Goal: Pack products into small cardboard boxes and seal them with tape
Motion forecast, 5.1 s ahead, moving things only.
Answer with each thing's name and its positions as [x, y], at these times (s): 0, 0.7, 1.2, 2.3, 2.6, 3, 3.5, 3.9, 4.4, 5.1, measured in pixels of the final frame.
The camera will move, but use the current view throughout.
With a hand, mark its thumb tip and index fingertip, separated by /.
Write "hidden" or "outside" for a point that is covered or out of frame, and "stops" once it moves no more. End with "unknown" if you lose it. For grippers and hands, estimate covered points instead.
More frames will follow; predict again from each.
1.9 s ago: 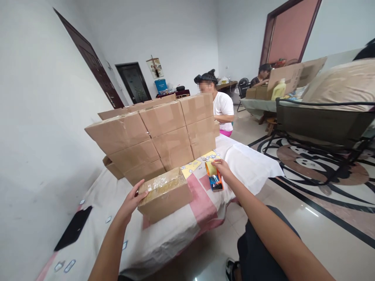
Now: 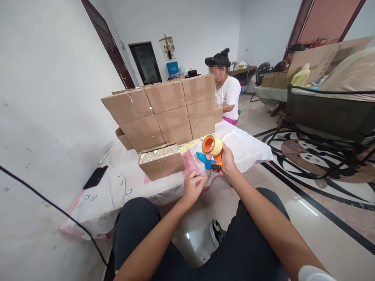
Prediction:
orange and blue tape dispenser: [212, 154] [219, 151] [210, 151] stops
strip of clear tape: hidden [184, 170] [169, 171] [155, 170] [170, 150] [152, 158] [156, 158] [154, 158] [155, 157] [158, 155]
left hand: [206, 176]/[206, 183] [182, 174]/[185, 177] [169, 173]/[171, 179] [161, 171]/[163, 170] [170, 175]/[171, 175] [148, 169]/[148, 165] [157, 166]/[158, 161] [155, 160]/[152, 159] [158, 160]/[151, 159] [158, 160]/[151, 160]
right hand: [222, 137]/[215, 143] [223, 137]/[218, 145] [184, 160]/[186, 152] [153, 163]/[159, 165] [169, 139]/[174, 138] [158, 155]/[155, 145] [159, 158]/[153, 149] [160, 158]/[152, 150] [160, 158]/[152, 151] [160, 155]/[156, 147]

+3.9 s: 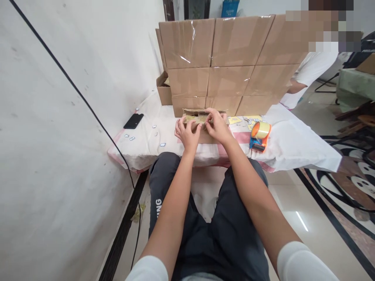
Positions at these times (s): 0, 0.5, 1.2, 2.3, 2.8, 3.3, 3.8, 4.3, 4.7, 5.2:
small taped cardboard box: [201, 127] [202, 127] [204, 126] [209, 127] [207, 125] [207, 123] [206, 123] [206, 123] [210, 122] [224, 125]
strip of clear tape: [201, 122] [202, 121] [205, 120] [211, 121] [211, 117] [208, 115] [207, 116] [209, 115] hidden hidden
left hand: [200, 125]/[196, 123] [203, 126]/[195, 122] [203, 126]/[195, 122] [205, 124]/[205, 123] [210, 107]/[208, 110] [208, 105]/[207, 106] [207, 102]/[205, 103] [209, 110]/[209, 110] [208, 119]/[210, 111] [216, 134]/[225, 129]
right hand: [208, 124]/[203, 112] [208, 125]/[203, 113] [210, 121]/[208, 110] [221, 119]/[221, 111] [222, 119]/[219, 118] [223, 118]/[221, 117] [222, 120]/[220, 117] [222, 121]/[219, 119] [216, 126]/[231, 109] [229, 141]/[237, 117]

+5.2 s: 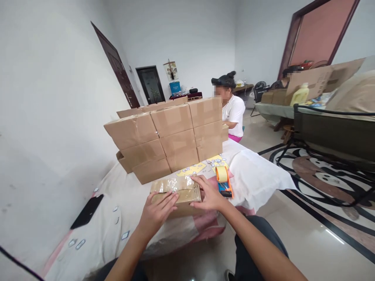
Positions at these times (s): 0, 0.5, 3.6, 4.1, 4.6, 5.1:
small taped cardboard box: [177, 195] [260, 155] [230, 144] stops
small cardboard box with ragged flaps: hidden hidden [153, 183] [152, 182] [152, 188] [148, 195]
green and white drink carton: hidden hidden hidden hidden [107, 184] [75, 194]
left hand: [175, 204]/[181, 196] [186, 206]/[194, 206] [139, 162]/[134, 167] unknown
right hand: [191, 207]/[189, 177] [260, 166]/[283, 155] [168, 199]/[167, 185] [166, 189]/[168, 185] [166, 191]/[169, 185] [163, 181]/[169, 182]

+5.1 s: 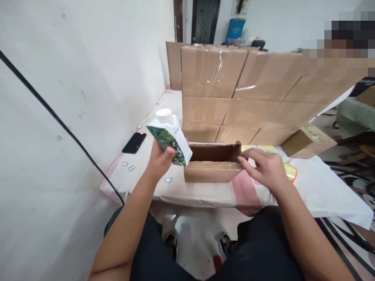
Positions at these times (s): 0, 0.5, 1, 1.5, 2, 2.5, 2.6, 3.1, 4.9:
small cardboard box with ragged flaps: [212, 162] [191, 186] [202, 186] [208, 202] [214, 203] [217, 206] [217, 204] [202, 212] [225, 256]
green and white drink carton: [170, 138] [201, 157] [196, 165] [191, 172] [204, 199] [199, 196] [197, 196] [199, 199] [230, 249]
left hand: [171, 147]/[179, 126] [208, 182]/[217, 137] [182, 159]/[185, 151] [186, 171]/[187, 162] [195, 165]/[187, 170] [195, 177]/[187, 174] [195, 175]/[187, 173] [194, 168]/[193, 168] [189, 247]/[189, 242]
right hand: [241, 158]/[244, 162] [208, 176]/[203, 145] unknown

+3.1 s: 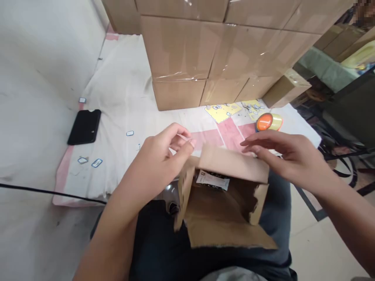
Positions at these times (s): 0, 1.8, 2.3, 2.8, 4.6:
small cardboard box with ragged flaps: [223, 197] [231, 210] [342, 207] [332, 97] [211, 130]
green and white drink carton: [213, 180] [235, 204] hidden hidden hidden
left hand: [195, 143]/[191, 142] [201, 221]/[200, 214] [272, 269]/[214, 182] [262, 176]/[198, 56] [205, 137]/[204, 127]
right hand: [248, 151]/[241, 145] [257, 205]/[250, 207] outside [337, 155]/[314, 150] [272, 120]/[270, 119]

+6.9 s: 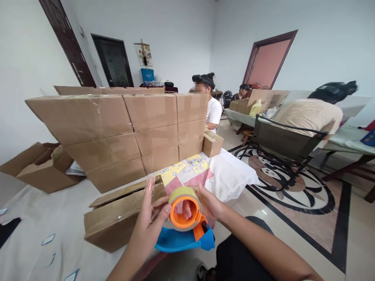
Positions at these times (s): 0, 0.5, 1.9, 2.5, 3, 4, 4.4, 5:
orange and blue tape dispenser: [185, 220] [203, 173] [166, 191] stops
strip of clear tape: [151, 185] [133, 186] [113, 233] [110, 230] [111, 240] [107, 239] [113, 258] [123, 234]
left hand: [167, 203]/[150, 179] [150, 199]/[142, 180] [118, 234]/[115, 235] [121, 236]/[111, 240] [121, 239]/[108, 250] [106, 246]/[96, 263] [112, 274]/[111, 274] [125, 236]/[124, 248]
right hand: [196, 188]/[187, 209] [201, 167]/[203, 163] [112, 233]/[104, 233] [112, 222]/[113, 216] [109, 235]/[97, 237] [107, 232]/[107, 233] [103, 252]/[113, 250] [123, 227]/[125, 228]

